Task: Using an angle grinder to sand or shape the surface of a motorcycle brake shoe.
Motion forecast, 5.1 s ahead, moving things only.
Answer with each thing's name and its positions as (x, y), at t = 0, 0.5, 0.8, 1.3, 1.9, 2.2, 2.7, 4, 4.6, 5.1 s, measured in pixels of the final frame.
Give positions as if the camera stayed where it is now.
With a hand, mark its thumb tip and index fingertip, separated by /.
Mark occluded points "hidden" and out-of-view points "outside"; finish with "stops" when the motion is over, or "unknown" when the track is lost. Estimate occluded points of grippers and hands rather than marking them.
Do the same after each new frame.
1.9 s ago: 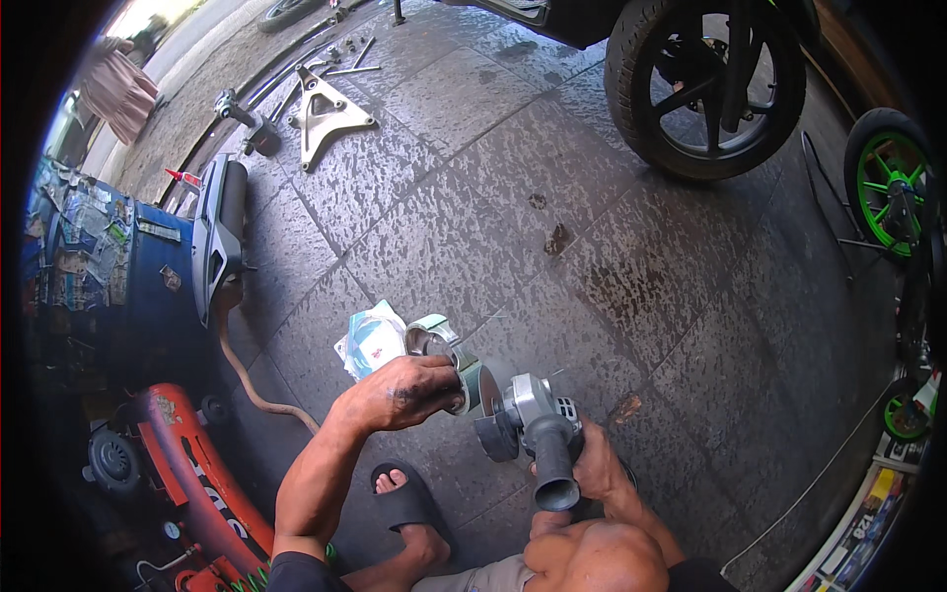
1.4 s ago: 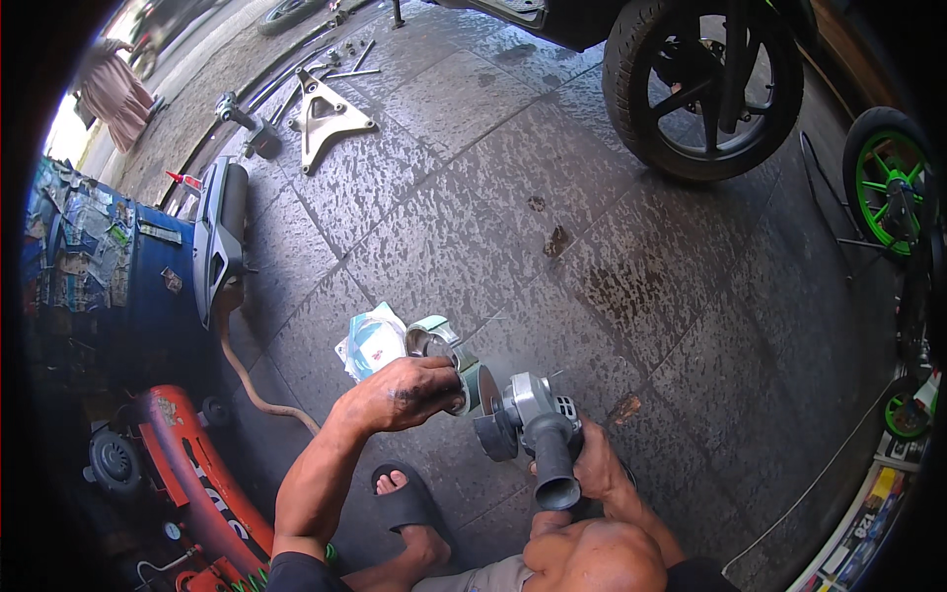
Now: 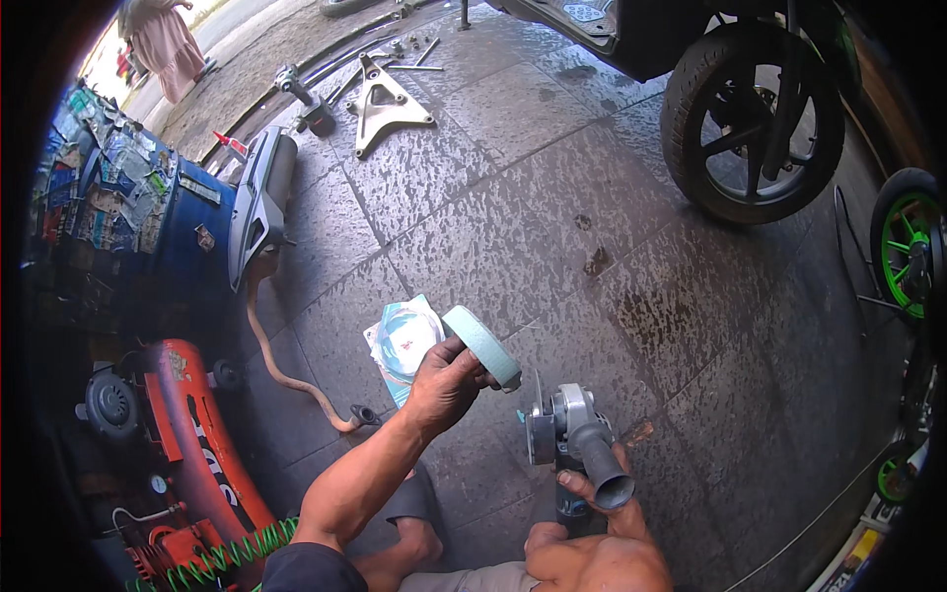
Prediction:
grey angle grinder with side handle: (573, 431) (578, 428) (577, 424) (586, 416) (598, 413) (598, 417) (583, 422) stops
brake shoe pair with pale green lining: (481, 351) (497, 355) (495, 356) (485, 358) (489, 351) (498, 340) (484, 332) (501, 344) stops
left hand: (480, 345)/(494, 343) (510, 366)/(516, 365) (515, 383)/(517, 372) (482, 386)/(483, 381) (494, 341)/(500, 350) (496, 336)/(503, 334) (479, 327)/(491, 320) (494, 332)/(503, 330) (498, 336)/(505, 333) (501, 335)/(513, 330)
right hand: (558, 477)/(578, 439) (560, 475)/(583, 437) (559, 472)/(582, 429) (567, 464)/(587, 431) (580, 444)/(590, 429) (579, 457)/(591, 441) (570, 464)/(587, 434) (569, 464)/(587, 433) (561, 473)/(587, 424) (561, 474)/(586, 424)

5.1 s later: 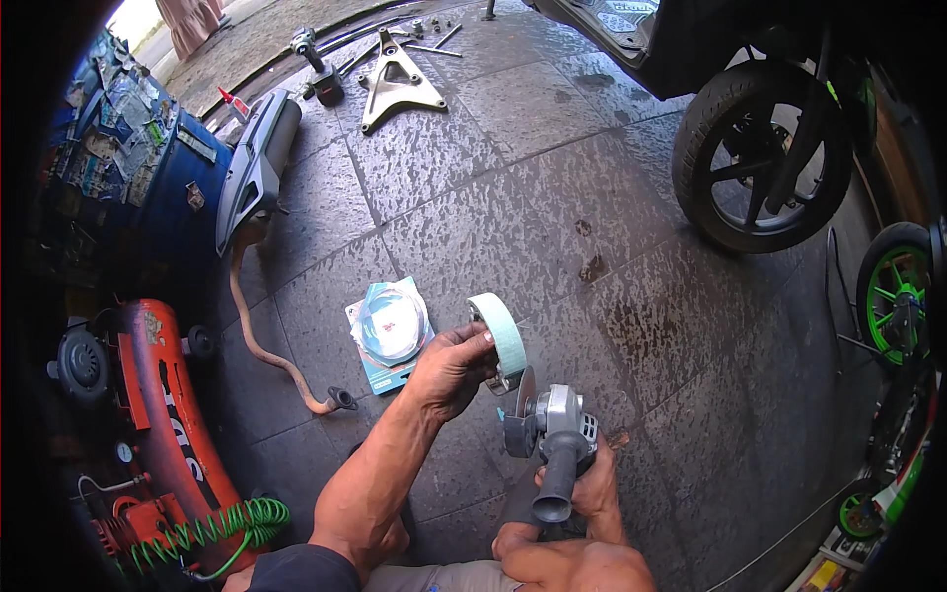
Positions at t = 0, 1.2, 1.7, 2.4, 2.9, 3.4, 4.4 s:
left hand: (494, 330)/(505, 327) (503, 330)/(511, 321) (508, 339)/(518, 328) (496, 338)/(503, 329) (498, 340)/(503, 329) (499, 344)/(502, 331) (507, 349)/(508, 341)

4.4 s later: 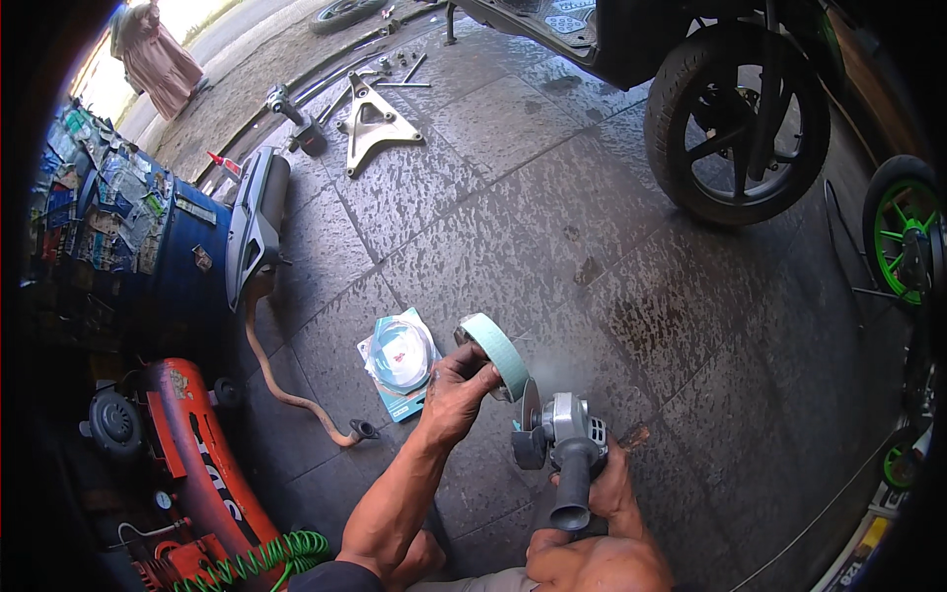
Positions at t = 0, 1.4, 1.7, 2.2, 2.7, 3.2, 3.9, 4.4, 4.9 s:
grey angle grinder with side handle: (567, 435) (567, 433) (566, 433) (568, 432) (578, 414) (613, 378) (659, 283) (663, 272) (605, 198)
brake shoe pair with pale green lining: (491, 355) (492, 357) (490, 358) (494, 357) (502, 353) (429, 417) (531, 394) (477, 233) (380, 192)
left hand: (503, 363)/(506, 356) (506, 370)/(509, 362) (506, 371)/(508, 362) (507, 374)/(509, 362) (512, 363)/(519, 352) (441, 429)/(437, 414) (549, 418)/(530, 388) (483, 219)/(490, 209) (366, 185)/(383, 177)
right hand: (552, 478)/(577, 433) (553, 477)/(574, 436) (550, 478)/(576, 435) (551, 477)/(577, 437) (564, 451)/(579, 427) (595, 412)/(606, 378) (645, 319)/(655, 282) (651, 319)/(663, 279) (608, 240)/(645, 187)

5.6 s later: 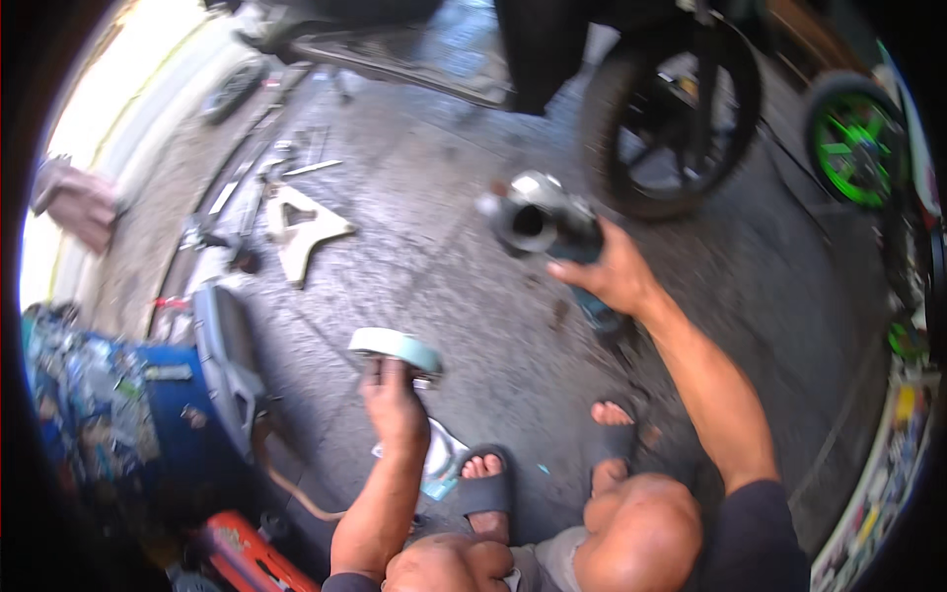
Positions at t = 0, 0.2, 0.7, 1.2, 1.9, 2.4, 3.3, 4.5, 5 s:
grey angle grinder with side handle: (553, 232) (543, 257) (561, 236) (587, 230) (518, 298) (519, 295) (505, 297) (492, 299) (491, 298)
brake shoe pair with pale green lining: (397, 355) (445, 352) (535, 310) (444, 230) (412, 251) (419, 246) hidden (404, 257) (403, 257)
left hand: (390, 352)/(401, 345) (448, 354)/(446, 348) (551, 319)/(528, 301) (435, 219)/(445, 217) (413, 245)/(421, 243) (424, 248)/(429, 252) unknown
right hand: (552, 271)/(562, 216) (547, 289)/(543, 262) (568, 264)/(557, 239) (594, 271)/(581, 231) (507, 341)/(520, 302) (508, 340)/(519, 303) (498, 345)/(512, 294) (489, 344)/(500, 295) (488, 341)/(500, 297)

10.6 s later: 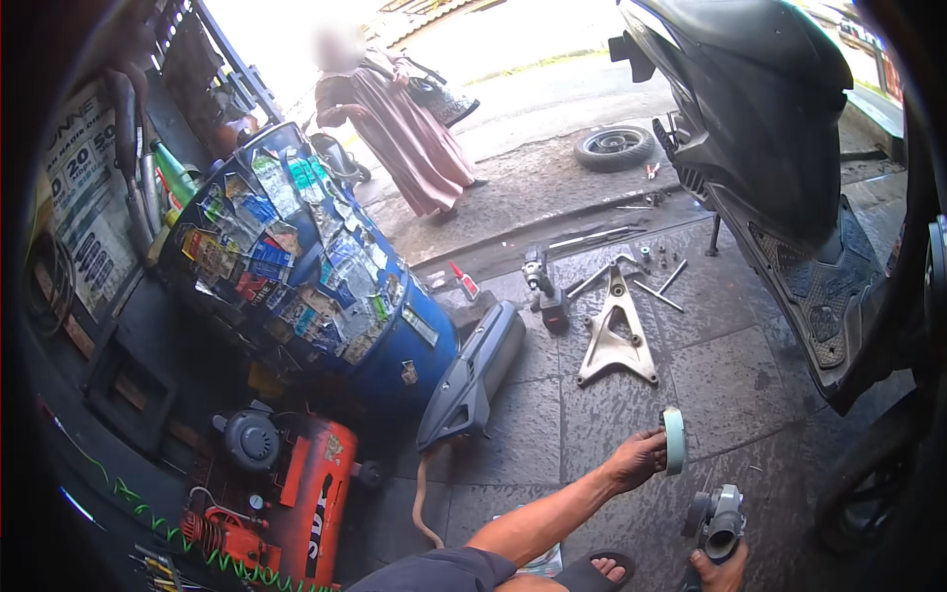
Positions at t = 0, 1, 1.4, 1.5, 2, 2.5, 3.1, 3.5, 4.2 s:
grey angle grinder with side handle: (718, 525) (721, 517) (717, 518) (718, 517) (726, 515) (728, 517) (703, 523) (697, 528) (698, 528)
left hand: (671, 430)/(681, 431) (673, 435)/(680, 438) (673, 438)/(679, 439) (673, 437)/(679, 438) (673, 436)/(679, 435) (671, 437)/(677, 436) (670, 439)/(676, 441) (680, 457)/(682, 455) (682, 465)/(686, 456)
right hand: (694, 552)/(713, 533) (697, 548)/(716, 526) (695, 548)/(714, 525) (696, 547)/(717, 524) (700, 543)/(719, 522) (702, 544)/(718, 528) (680, 554)/(711, 524) (673, 558)/(705, 527) (673, 555)/(706, 527)

